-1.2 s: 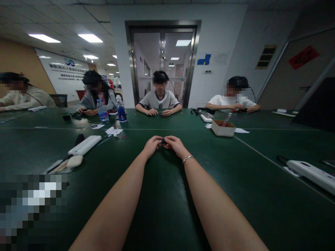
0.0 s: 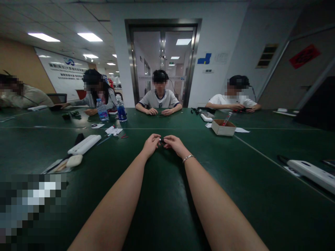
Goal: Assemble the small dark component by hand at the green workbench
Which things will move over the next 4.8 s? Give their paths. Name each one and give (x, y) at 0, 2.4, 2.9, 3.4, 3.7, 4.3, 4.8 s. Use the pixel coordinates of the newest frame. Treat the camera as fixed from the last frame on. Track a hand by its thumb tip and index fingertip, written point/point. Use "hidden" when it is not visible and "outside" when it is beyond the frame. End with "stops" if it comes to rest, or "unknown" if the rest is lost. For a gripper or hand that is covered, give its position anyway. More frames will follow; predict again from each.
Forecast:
small dark component with metal tip: (162, 141) (154, 143) (153, 143) (152, 142) (157, 144) (160, 142) (160, 143)
left hand: (159, 138)/(160, 138) (158, 143)/(157, 146) (158, 144)/(156, 144) stops

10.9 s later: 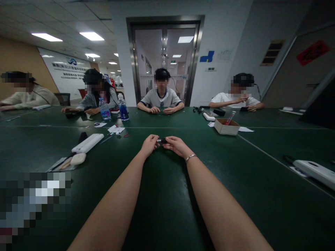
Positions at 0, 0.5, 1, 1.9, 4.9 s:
right hand: (165, 139)/(166, 139) (165, 140)/(165, 139) (165, 140)/(166, 139) (164, 141)/(163, 140) (158, 126)/(159, 123)

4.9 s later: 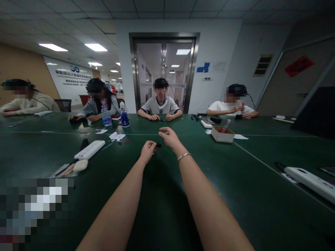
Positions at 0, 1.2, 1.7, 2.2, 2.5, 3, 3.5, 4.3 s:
left hand: (157, 143)/(155, 144) (160, 146)/(158, 145) (157, 143)/(158, 150) (157, 143)/(158, 151) (157, 146)/(156, 143) stops
right hand: (158, 134)/(158, 131) (161, 145)/(163, 143) (162, 144)/(163, 143) (161, 147)/(163, 144) stops

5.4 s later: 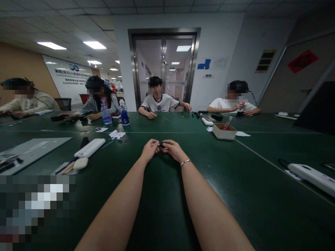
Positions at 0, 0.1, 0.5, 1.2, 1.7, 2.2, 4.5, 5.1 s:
small dark component with metal tip: (161, 146) (161, 146) (162, 145) (161, 144) (162, 145) (161, 144) (227, 185) (163, 148)
right hand: (162, 145)/(163, 142) (162, 144)/(163, 142) (163, 144)/(164, 142) (163, 144)/(163, 142) (163, 144)/(164, 142) (164, 143)/(164, 141) (224, 190)/(219, 186) (159, 152)/(160, 148)

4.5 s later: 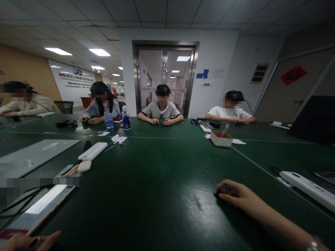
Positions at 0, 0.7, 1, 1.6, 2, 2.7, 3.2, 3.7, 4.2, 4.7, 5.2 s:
small dark component with metal tip: (222, 190) (163, 153) stops
right hand: (220, 194)/(215, 190) (160, 157)/(160, 153) (160, 154)/(160, 152) (160, 155)/(160, 153) (163, 156)/(161, 151) (165, 152)/(165, 148) (165, 150)/(165, 149) stops

